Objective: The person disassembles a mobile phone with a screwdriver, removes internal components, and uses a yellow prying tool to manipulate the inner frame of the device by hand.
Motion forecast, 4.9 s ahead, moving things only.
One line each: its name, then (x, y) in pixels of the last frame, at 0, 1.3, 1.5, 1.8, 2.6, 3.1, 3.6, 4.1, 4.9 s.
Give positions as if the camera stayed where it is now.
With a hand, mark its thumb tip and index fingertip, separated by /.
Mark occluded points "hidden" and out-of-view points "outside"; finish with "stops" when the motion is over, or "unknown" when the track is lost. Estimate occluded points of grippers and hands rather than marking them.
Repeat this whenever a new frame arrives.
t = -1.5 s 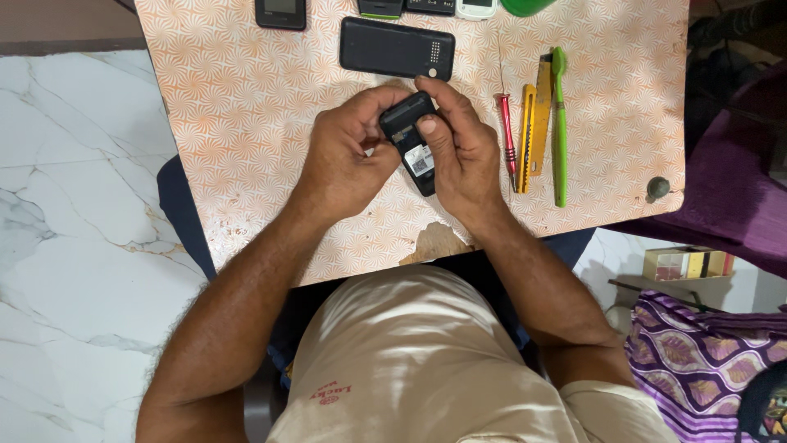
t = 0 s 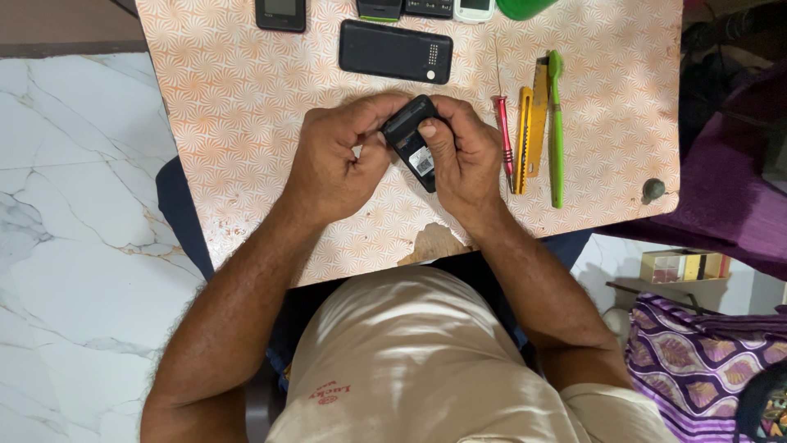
left hand: (378, 136)/(410, 102) (387, 133)/(407, 104) (386, 136)/(408, 106) (386, 133)/(408, 105) (373, 140)/(411, 107) (375, 137)/(413, 112) (376, 136)/(415, 115) (374, 137)/(415, 112) (398, 138)/(416, 82)
right hand: (424, 122)/(423, 107) (422, 121)/(417, 105) (423, 124)/(416, 106) (423, 125)/(415, 113) (422, 124)/(413, 111) (423, 123)/(412, 112) (422, 123)/(411, 111) (424, 124)/(412, 112) (435, 101)/(417, 93)

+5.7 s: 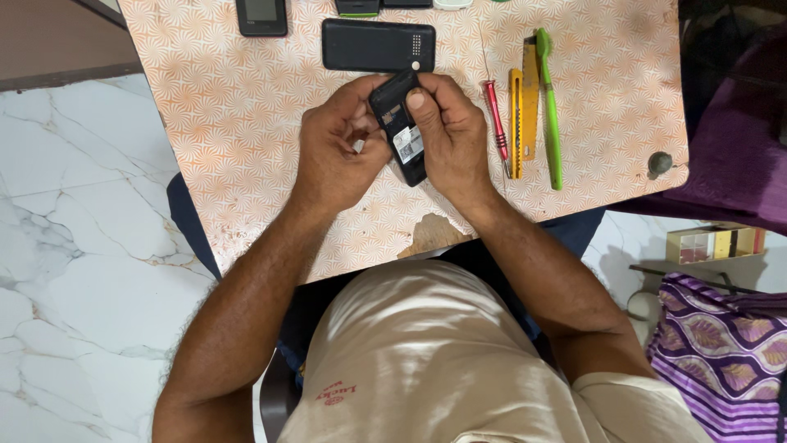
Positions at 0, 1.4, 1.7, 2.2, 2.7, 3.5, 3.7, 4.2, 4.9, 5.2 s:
black phone body with white label: (401, 128) (409, 150) (404, 146) (379, 143) (385, 147) (389, 149) (388, 150) (383, 150) (382, 140) (383, 143)
flat worn yellow metal prying blade: (530, 100) (530, 96) (519, 102) (506, 140) (479, 136) (449, 145) (473, 132) (482, 134) (477, 123) (454, 119)
left hand: (380, 132)/(388, 81) (405, 130)/(400, 122) (400, 121)/(400, 118) (343, 91)/(396, 95) (353, 103)/(405, 104) (370, 110)/(411, 110) (359, 105)/(408, 114) (344, 96)/(404, 124) (351, 99)/(397, 102) (356, 99)/(400, 103)
right hand: (412, 94)/(402, 85) (518, 132)/(532, 101) (529, 133)/(535, 109) (468, 135)/(483, 118) (439, 125)/(455, 111) (425, 127)/(434, 116) (442, 123)/(450, 109) (448, 133)/(454, 120) (449, 162)/(468, 113) (511, 125)/(523, 97)

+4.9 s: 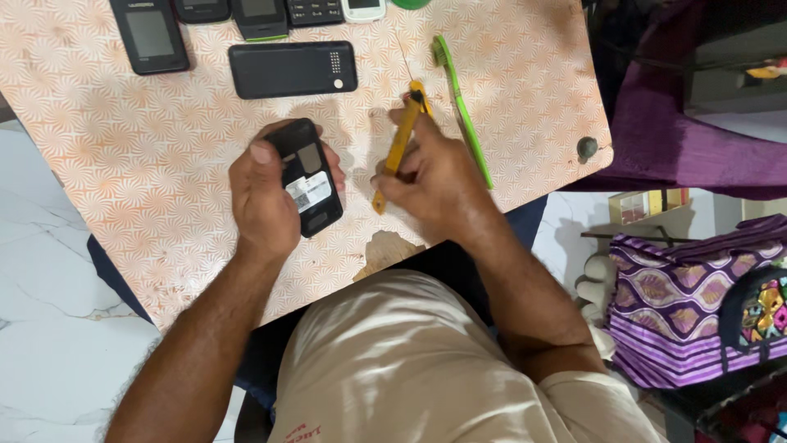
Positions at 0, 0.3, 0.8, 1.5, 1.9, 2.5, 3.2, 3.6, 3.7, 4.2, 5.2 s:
black phone body with white label: (303, 177) (304, 180) (305, 180) (294, 182) (284, 181) (284, 176) (282, 175) (279, 184) (283, 190) (290, 184) (295, 187)
flat worn yellow metal prying blade: (398, 146) (372, 147) stops
yellow utility knife: (424, 105) (424, 105) (427, 128) (318, 187) (340, 173) (355, 166) (350, 187) (358, 180) (366, 183) (379, 181) (360, 217)
red precision screwdriver: (388, 150) (388, 150) (405, 143) (427, 137) stops
left hand: (254, 145)/(314, 131) (261, 143)/(317, 131) (264, 145)/(320, 131) (329, 171)/(315, 142) (323, 175)/(304, 139) (319, 162)/(301, 129) (328, 164)/(298, 127) (291, 170)/(299, 131) (269, 168)/(302, 134) (258, 146)/(311, 136) (256, 143)/(322, 145)
right hand: (382, 183)/(393, 128) (438, 136)/(444, 106) (437, 138)/(441, 96) (353, 207)/(340, 185) (364, 171)/(346, 139) (372, 163)/(358, 151) (371, 187)/(361, 160) (365, 172)/(361, 182) (370, 173)/(376, 185) (387, 164)/(378, 172) (359, 186)/(362, 174)

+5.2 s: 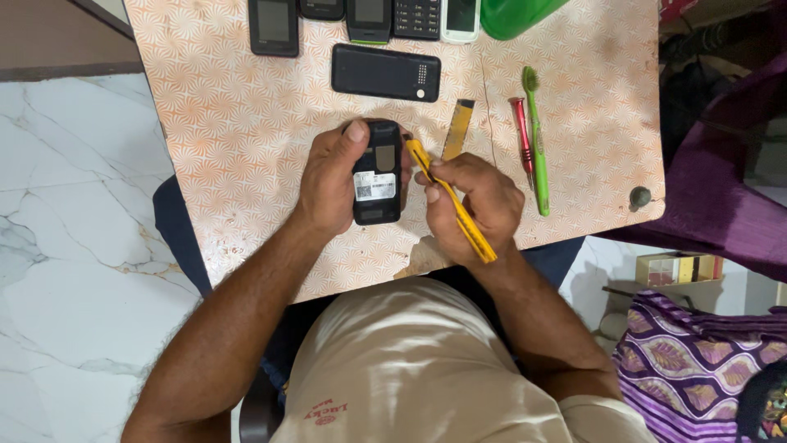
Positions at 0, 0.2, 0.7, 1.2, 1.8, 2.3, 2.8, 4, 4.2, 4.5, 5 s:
yellow utility knife: (451, 199) (451, 201) (449, 198) (441, 199) (429, 196) (456, 185) (462, 184) (452, 200) (449, 207) (448, 208) (464, 174)
left hand: (356, 123)/(404, 140) (358, 125)/(404, 136) (357, 125)/(404, 131) (365, 127)/(403, 129) (379, 136)/(399, 130) (365, 132)/(402, 141) (356, 126)/(403, 142) (346, 121)/(402, 134) (335, 116)/(394, 129) (340, 121)/(395, 132) (334, 112)/(398, 134)
right hand: (435, 181)/(442, 169) (431, 178)/(439, 169) (429, 177)/(440, 169) (425, 179)/(432, 168) (415, 179)/(419, 161) (434, 169)/(438, 160) (443, 172)/(444, 163) (430, 184)/(437, 171) (428, 190)/(434, 178) (429, 191)/(429, 178) (449, 169)/(444, 164)

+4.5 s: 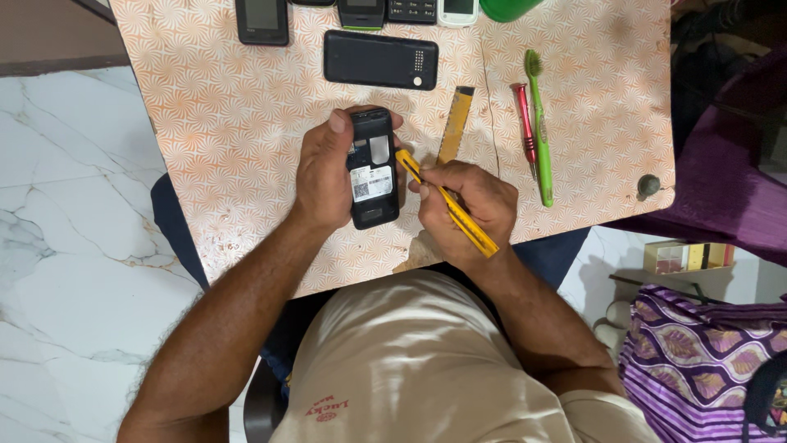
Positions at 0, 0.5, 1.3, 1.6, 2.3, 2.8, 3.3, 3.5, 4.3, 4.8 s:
yellow utility knife: (446, 203) (464, 167) (444, 206) (441, 212) (460, 177) (448, 204) (457, 197) (458, 197) (470, 194) (423, 191)
left hand: (334, 115)/(392, 124) (327, 106)/(395, 127) (325, 113)/(388, 121) (325, 111)/(387, 121) (324, 108)/(393, 126) (322, 109)/(386, 118) (339, 116)/(391, 124) (339, 116)/(393, 124) (379, 146)/(399, 128) (403, 161)/(396, 130)
right hand: (427, 186)/(427, 173) (449, 162)/(443, 157) (423, 190)/(427, 177) (419, 197)/(424, 183) (442, 169)/(438, 165) (426, 191)/(429, 180) (432, 193)/(431, 179) (434, 193)/(436, 179) (434, 203)/(444, 184) (426, 198)/(421, 160)

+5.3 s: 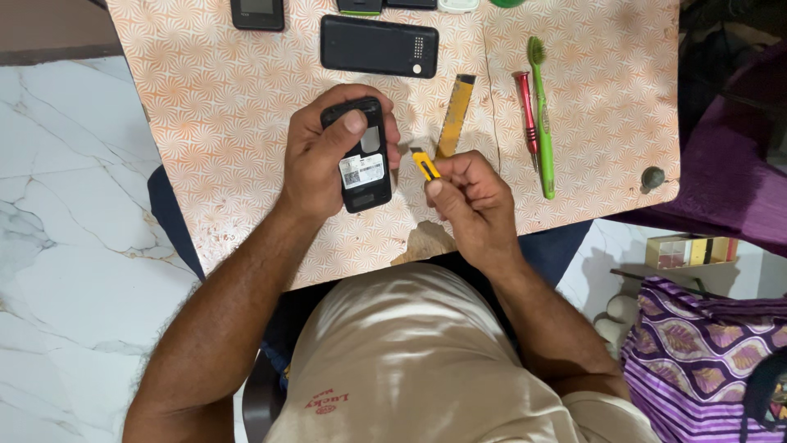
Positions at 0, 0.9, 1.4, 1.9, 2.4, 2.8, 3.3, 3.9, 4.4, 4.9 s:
yellow utility knife: (440, 187) (487, 196) (441, 208) (439, 207) (437, 200) (456, 171) (441, 203) (450, 195) (447, 201) (442, 214)
left hand: (359, 116)/(385, 106) (321, 88)/(369, 97) (324, 92)/(376, 101) (326, 93)/(375, 101) (329, 96)/(378, 102) (310, 88)/(380, 103) (311, 91)/(380, 100) (310, 87)/(379, 101) (309, 83)/(378, 96) (297, 81)/(369, 93)
right hand: (433, 184)/(432, 174) (453, 195)/(457, 174) (414, 188)/(423, 183) (414, 185)/(420, 180) (414, 182)/(416, 173) (433, 165)/(436, 160) (416, 186)/(421, 177) (427, 182)/(429, 176) (426, 184)/(429, 174) (417, 196)/(423, 190)

